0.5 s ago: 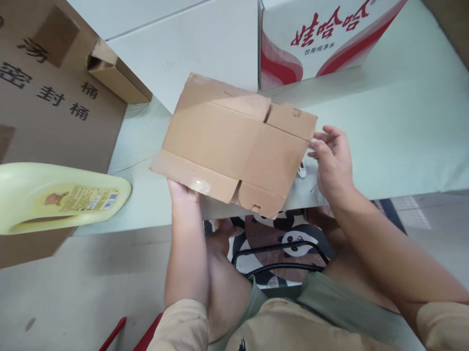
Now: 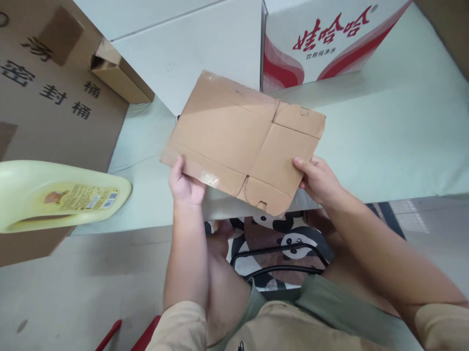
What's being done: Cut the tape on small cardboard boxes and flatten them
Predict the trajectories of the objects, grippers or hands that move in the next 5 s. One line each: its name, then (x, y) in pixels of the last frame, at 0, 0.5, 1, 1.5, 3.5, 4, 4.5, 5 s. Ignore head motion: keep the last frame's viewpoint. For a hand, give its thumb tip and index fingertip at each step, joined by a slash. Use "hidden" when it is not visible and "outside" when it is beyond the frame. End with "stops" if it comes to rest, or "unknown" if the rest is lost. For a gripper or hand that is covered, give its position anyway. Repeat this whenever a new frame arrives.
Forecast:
small brown cardboard box: (243, 141) (244, 102) outside outside outside stops
left hand: (174, 154)/(187, 146) (159, 159)/(180, 155) (166, 156)/(188, 157) (173, 149)/(193, 152) outside unknown
right hand: (290, 161)/(294, 173) (300, 154)/(296, 161) (438, 131)/(434, 130) (457, 51)/outside unknown

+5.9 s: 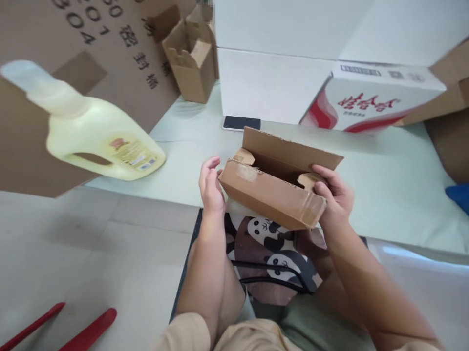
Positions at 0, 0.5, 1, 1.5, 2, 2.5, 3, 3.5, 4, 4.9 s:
small brown cardboard box: (277, 183) (295, 178) (287, 179) (293, 184) (290, 184) (264, 169) (289, 144) (296, 155) stops
white utility knife: hidden hidden hidden hidden (355, 177) (339, 168) (372, 170) (370, 167) (344, 162) (359, 191)
left hand: (212, 167)/(218, 163) (272, 150)/(265, 159) (261, 142)/(255, 155) (261, 153)/(260, 159) (257, 161)/(271, 159) (230, 155)/(239, 148) (263, 154)/(268, 168) (275, 171)/(266, 186) (294, 183)/(290, 164) (296, 188)/(290, 171)
right hand: (312, 180)/(307, 169) (337, 188)/(324, 181) (321, 184)/(325, 182) unknown

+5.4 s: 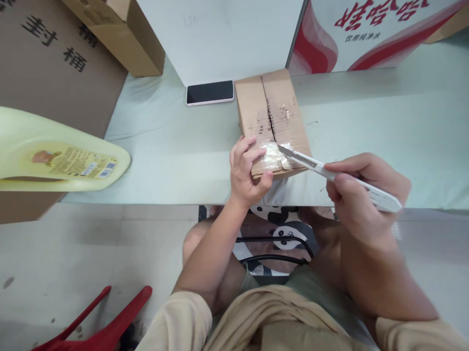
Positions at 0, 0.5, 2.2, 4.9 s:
small brown cardboard box: (271, 125) (281, 126) (286, 124) (268, 80)
white utility knife: (341, 178) (347, 190) hidden (297, 135)
left hand: (270, 174)/(263, 152) (270, 173)/(263, 152) (228, 149)/(237, 145) (210, 136)/(216, 135)
right hand: (328, 174)/(319, 174) (335, 184)/(327, 185) (297, 173)/(311, 138) (351, 144)/(339, 142)

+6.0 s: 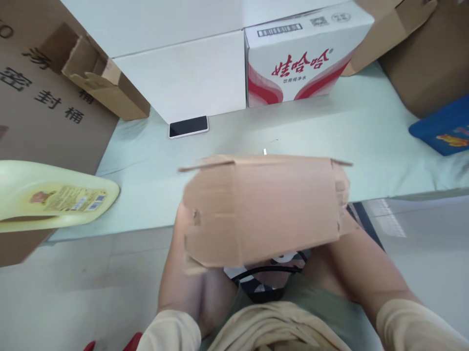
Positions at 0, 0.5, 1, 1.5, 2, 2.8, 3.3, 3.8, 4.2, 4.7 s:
small brown cardboard box: hidden hidden (230, 167) (270, 136) (463, 14) (319, 41) stops
small brown cardboard box: (106, 83) (106, 83) (106, 83) (106, 83) (106, 83) (106, 83) (106, 83) (123, 115) (181, 182) (189, 189)

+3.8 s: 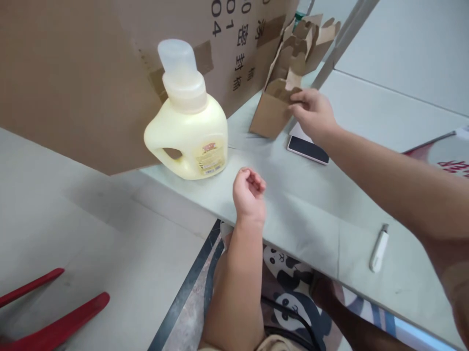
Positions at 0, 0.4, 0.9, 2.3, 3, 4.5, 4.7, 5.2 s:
small brown cardboard box: (277, 102) (333, 206) (375, 231) (355, 212) (354, 218) (388, 181) (384, 198) (383, 209)
left hand: (248, 171)/(250, 175) (286, 163)/(281, 159) unknown
right hand: (291, 109)/(292, 106) (407, 256)/(423, 264) (445, 312)/(442, 318) (441, 274)/(465, 241) (434, 283)/(410, 239) outside/(461, 251) outside/(430, 250) (435, 267)/(395, 246)

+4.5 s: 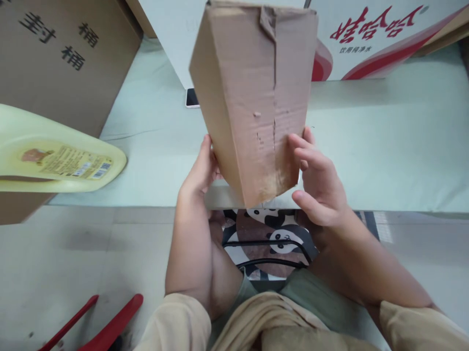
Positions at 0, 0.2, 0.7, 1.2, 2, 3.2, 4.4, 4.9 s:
small brown cardboard box: (255, 102) (266, 122) (257, 136) (259, 137) (262, 133) stops
white utility knife: (298, 154) (298, 154) (298, 154) (300, 156) hidden (344, 177) (335, 180) (339, 180)
left hand: (216, 135)/(227, 139) (237, 151)/(240, 159) (232, 149)/(231, 128) (234, 152)/(239, 132) (240, 151)/(242, 130) (238, 151)/(241, 129) stops
right hand: (290, 198)/(282, 151) (296, 177)/(276, 161) (279, 175)/(264, 169) (291, 167)/(293, 152) unknown

